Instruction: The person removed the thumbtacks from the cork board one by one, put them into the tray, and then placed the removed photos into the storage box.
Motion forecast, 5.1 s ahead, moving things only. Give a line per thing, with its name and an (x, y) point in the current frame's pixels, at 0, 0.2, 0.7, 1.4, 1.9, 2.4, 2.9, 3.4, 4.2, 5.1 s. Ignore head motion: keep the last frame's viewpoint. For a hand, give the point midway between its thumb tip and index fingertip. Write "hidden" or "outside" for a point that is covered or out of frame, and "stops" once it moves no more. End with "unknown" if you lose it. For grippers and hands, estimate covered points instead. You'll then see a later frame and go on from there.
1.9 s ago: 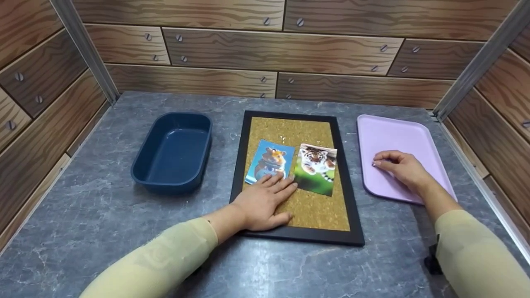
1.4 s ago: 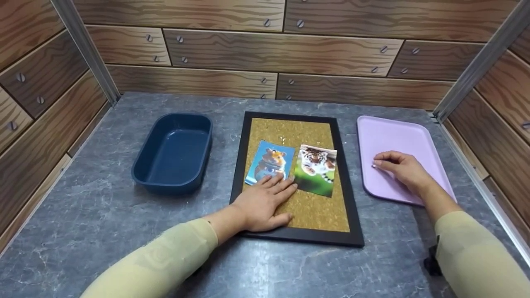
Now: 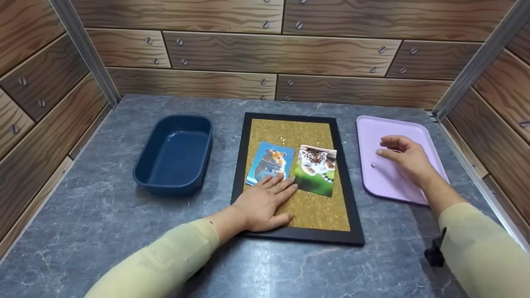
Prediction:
right hand: (382, 150) (378, 148) (366, 145) (350, 143) (341, 145) (334, 150) (332, 154) stops

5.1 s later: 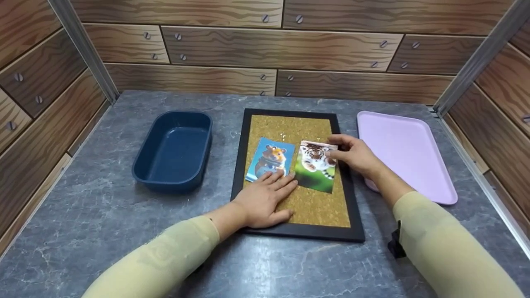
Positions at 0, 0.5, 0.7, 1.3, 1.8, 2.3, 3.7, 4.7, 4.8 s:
tiger cub photo: (316, 166) (316, 164) (316, 163) (316, 163) (316, 162) (316, 163) (316, 161) (322, 154) (324, 153)
right hand: (333, 150) (335, 146) (335, 144) (336, 152) (334, 166) (336, 172) (336, 175) (343, 168) (344, 166)

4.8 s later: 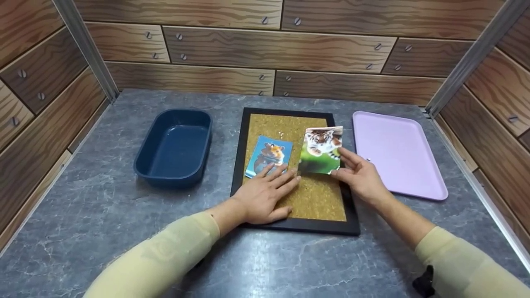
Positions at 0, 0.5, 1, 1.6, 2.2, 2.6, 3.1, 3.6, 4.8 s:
tiger cub photo: (320, 151) (323, 142) (313, 133) (294, 127) (280, 126) (275, 124) (270, 126) (264, 125) (226, 118)
left hand: (303, 195) (302, 189) (269, 153) (207, 128) (171, 143) unknown
right hand: (340, 163) (343, 156) (333, 149) (315, 143) (303, 141) (298, 140) (293, 141) (287, 140) (251, 132)

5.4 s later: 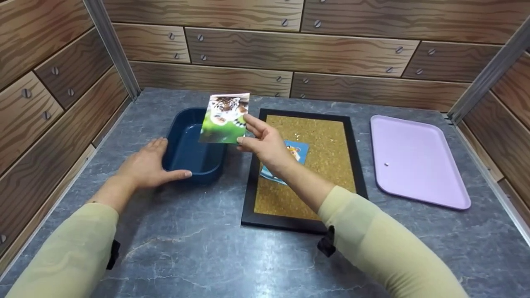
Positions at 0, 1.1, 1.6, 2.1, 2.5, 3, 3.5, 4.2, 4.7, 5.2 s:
tiger cub photo: (224, 118) (208, 123) (205, 126) (205, 127) (203, 129) (202, 133) (204, 137) (199, 143) (202, 144) (205, 145)
right hand: (250, 132) (233, 135) (230, 138) (228, 139) (226, 140) (222, 143) (219, 147) (217, 152) stops

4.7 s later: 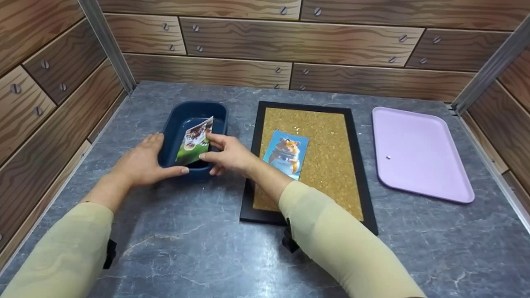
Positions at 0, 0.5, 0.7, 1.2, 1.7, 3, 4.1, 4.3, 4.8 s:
right hand: (213, 149) (213, 149) (213, 148) (216, 145) (220, 141) (271, 120) (311, 118) stops

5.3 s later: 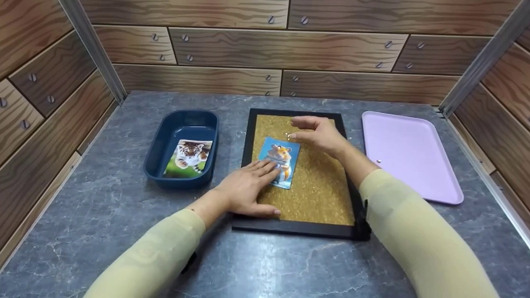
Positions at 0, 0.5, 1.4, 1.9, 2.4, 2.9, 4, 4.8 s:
right hand: (298, 133) (296, 136) (289, 139) (287, 141) (287, 145) (286, 148) (285, 151) (286, 153)

